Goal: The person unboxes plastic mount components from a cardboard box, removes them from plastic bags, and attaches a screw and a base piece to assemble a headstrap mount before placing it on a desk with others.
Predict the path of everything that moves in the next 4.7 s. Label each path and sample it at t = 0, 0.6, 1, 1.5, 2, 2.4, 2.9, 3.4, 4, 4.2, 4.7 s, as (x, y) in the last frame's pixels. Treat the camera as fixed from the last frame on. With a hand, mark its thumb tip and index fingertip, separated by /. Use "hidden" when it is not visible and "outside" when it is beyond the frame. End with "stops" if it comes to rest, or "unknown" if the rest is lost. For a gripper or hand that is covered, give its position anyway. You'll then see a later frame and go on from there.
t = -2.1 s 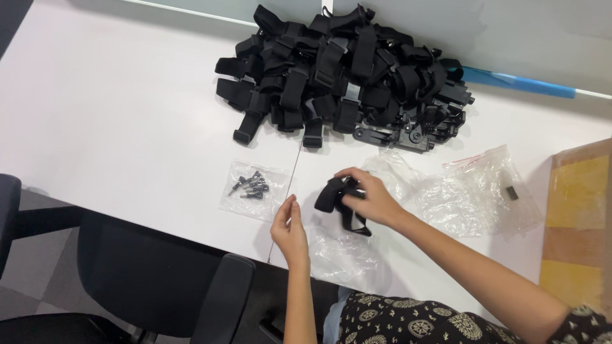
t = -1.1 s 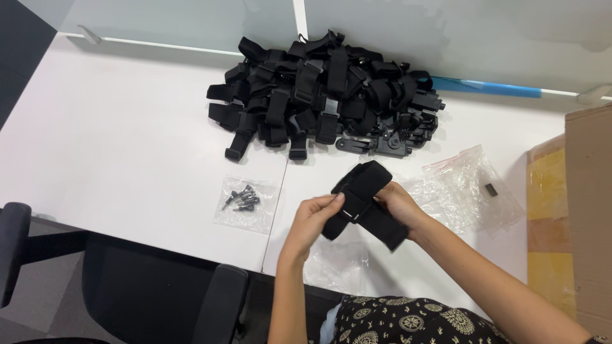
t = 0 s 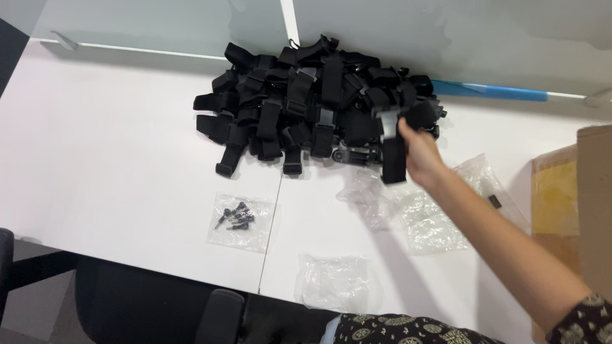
black headstrap: (402, 134) (384, 79) (386, 73) stops
empty clear plastic bag: (368, 196) (368, 196) (368, 196) (379, 219) (391, 217) (396, 231) (393, 230) (410, 215) (408, 219) (412, 221) (413, 224)
left hand: (436, 260)/(437, 240) (406, 227)/(412, 207) (356, 176)/(356, 167) (355, 200)/(354, 200) (347, 207)/(345, 206) (360, 211)/(361, 212) (330, 200)/(341, 210) (381, 244)/(369, 219) (375, 215)/(371, 208) (367, 214)/(355, 208) (387, 265)/(376, 206)
right hand: (401, 119)/(393, 129) (395, 82)/(402, 78) (382, 182)/(382, 164) (378, 222)/(389, 191) (424, 213)/(418, 208) (425, 217)/(418, 213) (427, 214)/(423, 211) (449, 203)/(447, 200) (446, 206)/(443, 201) (447, 203)/(445, 199) (448, 203)/(448, 194)

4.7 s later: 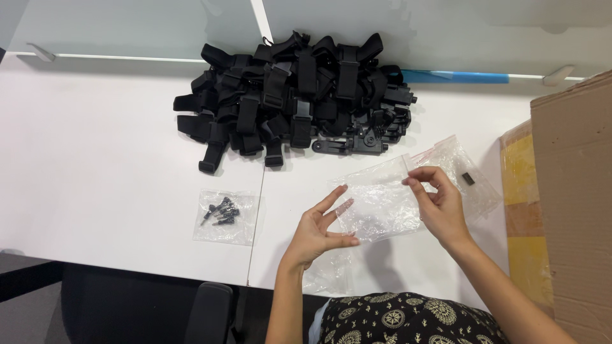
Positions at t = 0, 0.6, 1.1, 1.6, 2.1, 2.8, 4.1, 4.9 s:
empty clear plastic bag: (377, 203) (380, 217) (395, 229) (409, 200) (401, 197) (405, 198) (424, 199) (424, 199)
empty clear plastic bag: (327, 271) (327, 271) (327, 271) (327, 271) (327, 271) (327, 271) (330, 246) (335, 219)
left hand: (356, 244)/(345, 190) (376, 200)/(376, 183) (368, 209)/(367, 209) (385, 199)/(363, 182) (386, 205)/(380, 198) (380, 206)/(377, 202) (322, 222)/(318, 223) (309, 208)/(307, 218)
right hand: (411, 181)/(412, 174) (396, 185)/(387, 164) (407, 227)/(414, 203) (418, 197)/(435, 171) (389, 207)/(399, 180) (393, 213)/(382, 188) (371, 220)/(373, 198) (374, 227)/(368, 216)

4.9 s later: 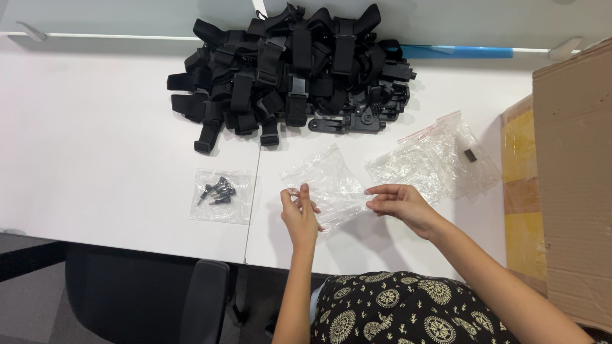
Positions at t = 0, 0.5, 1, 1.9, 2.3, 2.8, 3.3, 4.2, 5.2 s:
empty clear plastic bag: (327, 188) (350, 197) (354, 208) (371, 189) (371, 194) (400, 197) (418, 181) (410, 186) (435, 179)
left hand: (306, 184)/(304, 195) (310, 184)/(293, 179) (324, 182)/(329, 186) (337, 176)/(346, 185) (342, 180)/(346, 188) (367, 201)/(357, 185) (390, 158)/(387, 152) (400, 189)/(392, 164) (415, 202)/(396, 160)
right hand: (371, 204)/(366, 194) (379, 188)/(384, 188) (380, 181)/(385, 187) (396, 163)/(393, 172) (405, 165)/(398, 169) (437, 183)/(435, 182) (463, 186)/(454, 182) (398, 182)/(401, 159) (459, 190)/(442, 154)

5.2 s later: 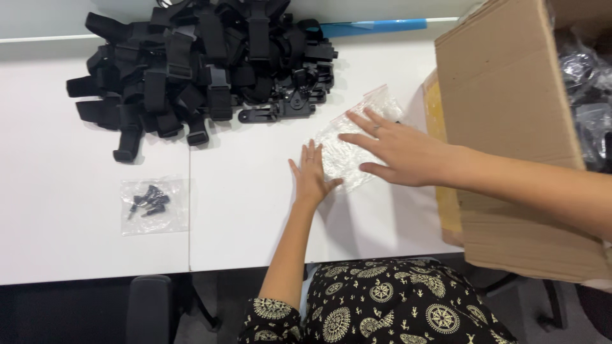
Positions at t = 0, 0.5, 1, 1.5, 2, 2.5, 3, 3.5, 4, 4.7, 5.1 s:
clear zip bag for mount: hidden hidden outside (585, 152) outside outside outside (333, 159) (275, 198) (318, 217) (320, 219)
folded black headstrap mount: hidden hidden outside (583, 165) (608, 171) outside (559, 126) (328, 165) (280, 204) (319, 215) (322, 214)
left hand: (343, 183)/(319, 144) (462, 124)/(448, 86) outside (550, 147)/(558, 135) (609, 144)/(590, 144) outside (595, 103)/(591, 60) (325, 141)/(325, 138) (277, 186)/(272, 182) (322, 209)/(320, 200) (312, 216)/(305, 200)
right hand: (362, 168)/(342, 134) (534, 142)/(513, 106) outside (575, 150)/(553, 129) outside/(603, 137) outside (597, 102)/(560, 105) (342, 145)/(330, 144) (282, 191)/(278, 185) (331, 214)/(326, 204) (337, 200)/(340, 194)

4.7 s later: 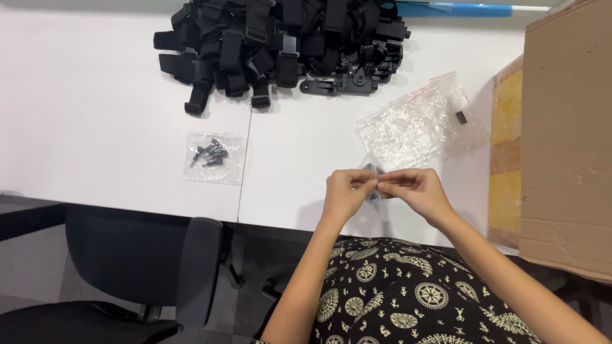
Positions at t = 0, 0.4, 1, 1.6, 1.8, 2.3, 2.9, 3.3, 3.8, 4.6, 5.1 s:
clear zip bag for mount: (373, 186) (377, 188) (352, 169) (341, 167) (341, 171) (334, 170) (304, 163) (260, 147) stops
folded black headstrap mount: (371, 186) (376, 185) (352, 171) (344, 173) (346, 176) (336, 174) (360, 140) (345, 163) (342, 159) (342, 166) (338, 159)
black thumb screw: hidden hidden hidden hidden hidden hidden (383, 139) (363, 145) (363, 148) (352, 140) (354, 142)
left hand: (375, 182)/(373, 174) (365, 186)/(360, 170) (336, 169)/(335, 167) (329, 154)/(328, 151) (323, 162)/(324, 163) (316, 155)/(320, 166) (289, 144)/(267, 146) (352, 160)/(350, 130) (345, 152)/(347, 132) (344, 146)/(345, 135) (342, 147)/(345, 132)
right hand: (383, 187)/(379, 178) (391, 174)/(396, 169) (378, 169)/(368, 158) (358, 175)/(356, 164) (358, 179)/(358, 168) (351, 174)/(354, 165) (376, 146)/(377, 131) (363, 152)/(358, 142) (374, 138)/(367, 147) (364, 151)/(361, 134) (366, 142)/(366, 140)

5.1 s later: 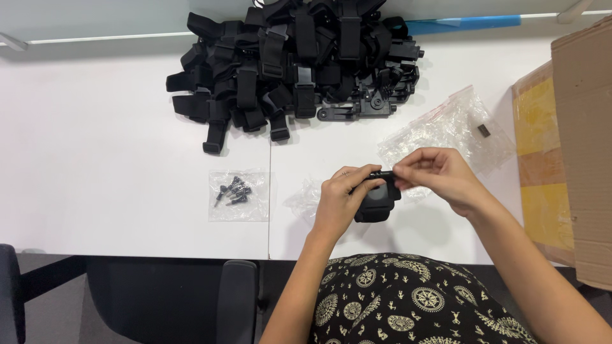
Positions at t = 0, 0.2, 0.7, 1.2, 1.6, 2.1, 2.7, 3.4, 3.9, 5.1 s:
folded black headstrap mount: (377, 198) (378, 198) (375, 197) (375, 197) (375, 197) (371, 200) (369, 201) (370, 202) (368, 205) (273, 252)
black thumb screw: (387, 175) (394, 174) (389, 171) (391, 172) (391, 172) (387, 174) (387, 177) (387, 176) (386, 181) (287, 193)
left hand: (379, 184)/(380, 168) (380, 183)/(379, 167) (378, 182)/(378, 166) (378, 182)/(378, 166) (377, 183)/(377, 167) (373, 185)/(373, 169) (374, 188)/(373, 172) (373, 188)/(371, 172) (373, 190)/(371, 175) (267, 244)/(258, 230)
right hand: (401, 174)/(400, 172) (403, 184)/(403, 168) (409, 172)/(408, 164) (412, 154)/(403, 162) (404, 158)/(399, 164) (398, 179)/(399, 168) (400, 166)/(392, 173) (401, 190)/(399, 168) (397, 171)/(392, 180) (292, 196)/(293, 192)

